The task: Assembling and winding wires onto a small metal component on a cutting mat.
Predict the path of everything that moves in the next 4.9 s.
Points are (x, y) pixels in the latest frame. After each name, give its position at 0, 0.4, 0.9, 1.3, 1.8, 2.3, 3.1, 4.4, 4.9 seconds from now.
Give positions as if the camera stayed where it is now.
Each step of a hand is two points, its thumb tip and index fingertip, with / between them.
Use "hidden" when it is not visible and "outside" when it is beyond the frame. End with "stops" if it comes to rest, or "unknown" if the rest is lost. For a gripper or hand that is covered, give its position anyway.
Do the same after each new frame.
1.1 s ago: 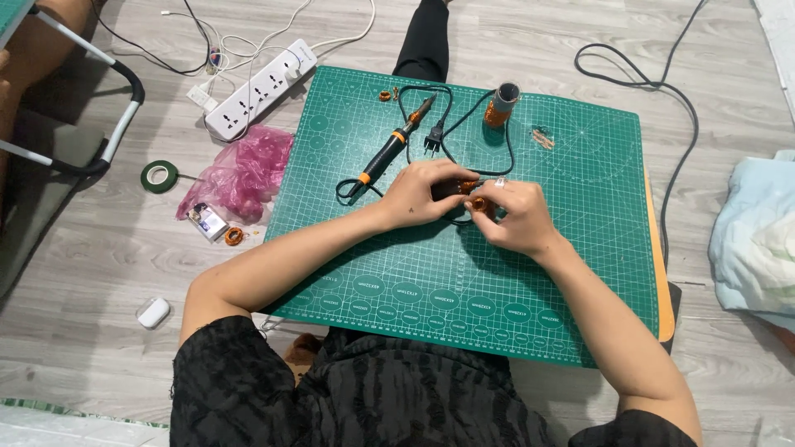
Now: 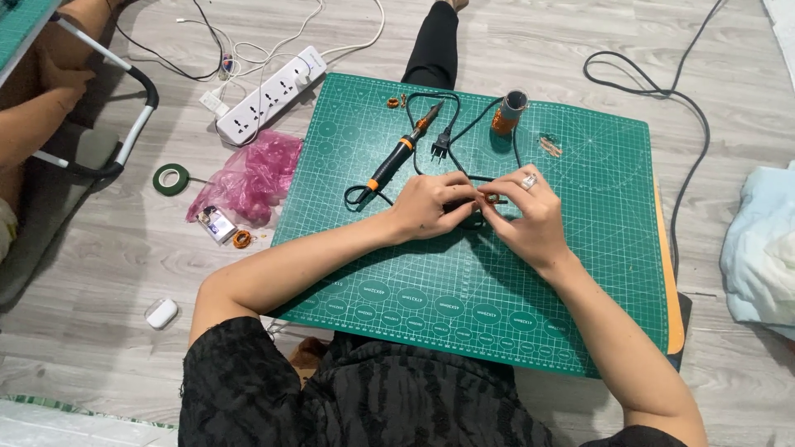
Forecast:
black and orange soldering iron with thin dark tip: (470, 200) (468, 201) (465, 199) (462, 196) (465, 199) (470, 195) (464, 181) (461, 177) (458, 170)
small copper-orange wire coil ring: (491, 199) (487, 200) (488, 198) (489, 197) (494, 207) (510, 198) hidden (512, 202) (515, 197)
left hand: (476, 203)/(478, 200) (475, 203)/(478, 199) (475, 201)/(475, 197) (472, 200)/(477, 195) (474, 202)/(481, 195) (476, 196)/(481, 191) (466, 176)/(475, 174) (464, 172)/(471, 168) (459, 166)/(467, 160)
right hand: (484, 192)/(479, 187) (485, 191)/(479, 191) (482, 193)/(484, 198) (475, 204)/(477, 188) (483, 215)/(476, 175) (504, 201)/(489, 174) (488, 218)/(482, 212) (493, 197)/(503, 177) (503, 194)/(497, 181)

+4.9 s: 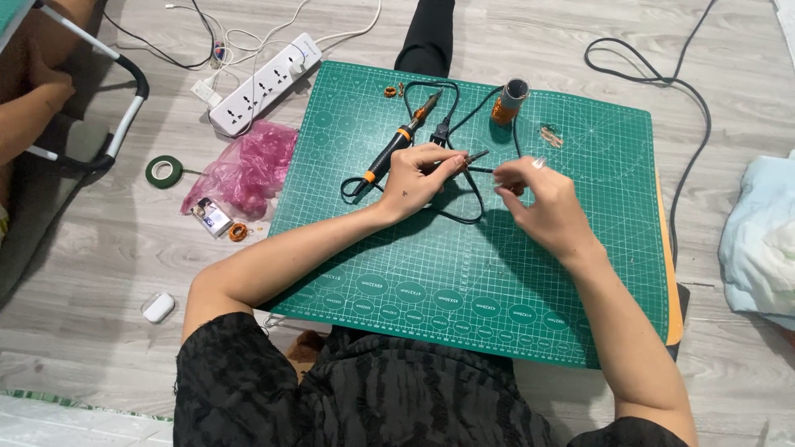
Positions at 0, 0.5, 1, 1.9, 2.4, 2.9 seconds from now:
black and orange soldering iron with thin dark tip: (457, 161) (462, 186) (459, 172) (461, 180) stops
small copper-orange wire coil ring: (515, 189) hidden hidden hidden (476, 227) (496, 223)
left hand: (459, 157)/(467, 151) (473, 182)/(478, 177) (467, 172)/(467, 168) (464, 171)/(469, 174) (465, 173)/(469, 174) (469, 176)/(471, 175)
right hand: (503, 186)/(497, 172) (530, 168)/(519, 154) (534, 159)/(521, 158) (483, 208)/(481, 212) (490, 337)/(493, 347) unknown

